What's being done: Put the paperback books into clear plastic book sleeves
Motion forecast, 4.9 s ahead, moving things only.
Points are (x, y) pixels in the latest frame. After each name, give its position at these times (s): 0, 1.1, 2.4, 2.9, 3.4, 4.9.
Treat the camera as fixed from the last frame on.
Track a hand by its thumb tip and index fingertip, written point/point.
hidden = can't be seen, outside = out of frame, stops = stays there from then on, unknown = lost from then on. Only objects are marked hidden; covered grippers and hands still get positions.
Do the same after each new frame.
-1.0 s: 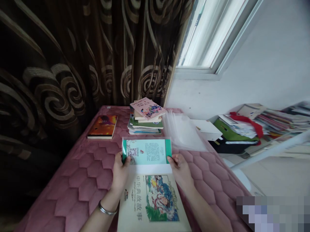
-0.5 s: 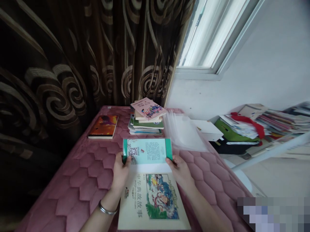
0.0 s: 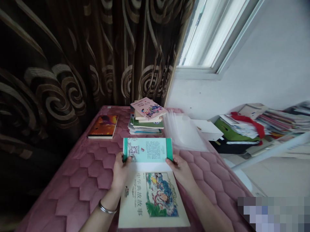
green illustrated paperback book: (151, 180) (150, 179) (149, 175) (157, 173) (151, 179) (152, 177)
clear plastic book sleeve: (149, 169) (149, 171) (149, 178) (160, 175) (154, 180) (154, 177)
left hand: (130, 157)/(127, 155) (131, 160)/(127, 152) (128, 159)/(121, 146) unknown

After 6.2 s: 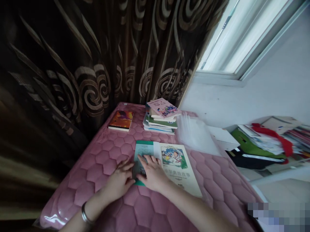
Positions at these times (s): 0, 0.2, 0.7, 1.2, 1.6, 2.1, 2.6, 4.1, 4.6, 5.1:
green illustrated paperback book: (166, 168) (166, 167) (165, 165) (164, 166) (164, 165) (164, 165) (164, 166) (162, 166) (164, 166) (158, 161)
clear plastic book sleeve: (168, 168) (168, 167) (167, 166) (166, 166) (166, 166) (166, 166) (166, 167) (164, 166) (166, 167) (160, 162)
left hand: (133, 181)/(134, 183) (136, 183)/(138, 173) (135, 185)/(138, 171) (136, 165)/(139, 157) (139, 148)/(141, 142) (137, 150)/(141, 142) (137, 151)/(139, 142) (140, 171)/(137, 172) (141, 170)/(134, 160) (142, 162)/(139, 157)
right hand: (138, 173)/(138, 155) (138, 178)/(140, 159) (146, 187)/(144, 158) (148, 188)/(142, 162) (145, 177)/(143, 156) (138, 149)/(143, 141) (141, 150)/(146, 141) (167, 141)/(167, 137) (189, 167)/(186, 162) (184, 166)/(180, 159)

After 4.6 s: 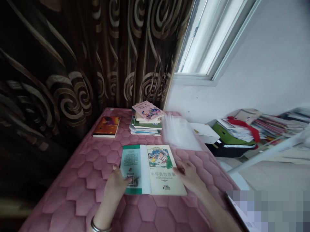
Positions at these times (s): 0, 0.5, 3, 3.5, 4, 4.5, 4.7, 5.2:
green illustrated paperback book: (151, 170) (143, 166) (153, 166) (158, 166) (158, 169) (151, 165) stops
clear plastic book sleeve: (153, 171) (146, 167) (154, 166) (159, 166) (159, 169) (152, 165) stops
left hand: (127, 178)/(121, 169) (126, 170)/(124, 164) (156, 164)/(152, 149) (161, 166)/(157, 151) (148, 165)/(146, 156) (134, 160)/(136, 152) (137, 161)/(137, 153) (154, 174)/(152, 159)
right hand: (174, 168)/(172, 163) (169, 167)/(166, 161) (160, 146)/(148, 150) (160, 150)/(156, 148) unknown

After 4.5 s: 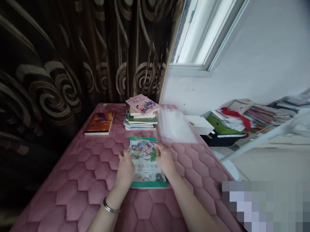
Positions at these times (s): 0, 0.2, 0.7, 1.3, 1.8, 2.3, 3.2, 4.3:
left hand: (128, 158)/(130, 150) (131, 159)/(131, 151) (150, 172)/(147, 156) (160, 182)/(155, 162) (160, 183)/(154, 162) (160, 183)/(153, 165) (159, 182)/(155, 162) (154, 199)/(156, 185)
right hand: (159, 148)/(154, 144) (155, 150)/(151, 145) (154, 152)/(150, 146) (152, 148)/(150, 143) (148, 145)/(145, 141) (131, 153)/(127, 145) (147, 145)/(148, 136) (151, 143)/(149, 140)

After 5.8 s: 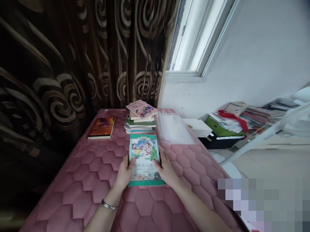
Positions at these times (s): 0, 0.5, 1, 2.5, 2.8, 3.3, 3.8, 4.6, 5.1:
green illustrated paperback book: (146, 160) (144, 159) (140, 150) (145, 169) stops
clear plastic book sleeve: (146, 160) (144, 159) (140, 148) (142, 151) (142, 142) stops
left hand: (135, 158)/(134, 157) (134, 157)/(134, 156) (113, 147)/(126, 149) (119, 144)/(127, 154) (126, 145)/(126, 145) stops
right hand: (154, 160)/(155, 151) (152, 156)/(149, 155) (154, 158)/(148, 156) (160, 147)/(157, 150) (155, 130)/(153, 131) (150, 124)/(150, 125) (152, 184)/(147, 175) (156, 183)/(149, 182) (156, 180)/(151, 184)

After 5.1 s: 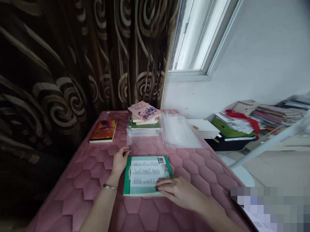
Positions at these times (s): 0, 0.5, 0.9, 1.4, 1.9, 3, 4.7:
green illustrated paperback book: (148, 175) (150, 176) (149, 168) (150, 172) stops
clear plastic book sleeve: (146, 144) (145, 146) (146, 152) (146, 147) (147, 145) stops
left hand: (128, 152)/(129, 149) (128, 153)/(129, 149) (124, 146)/(125, 148) (131, 154)/(129, 160) (129, 139)/(128, 142) (133, 154)/(128, 142) (136, 153)/(131, 143)
right hand: (162, 190)/(156, 194) (167, 161)/(152, 158) (153, 154)/(149, 144) (137, 176)/(137, 155) (137, 171)/(135, 156) (136, 174)/(132, 160) (174, 179)/(168, 167)

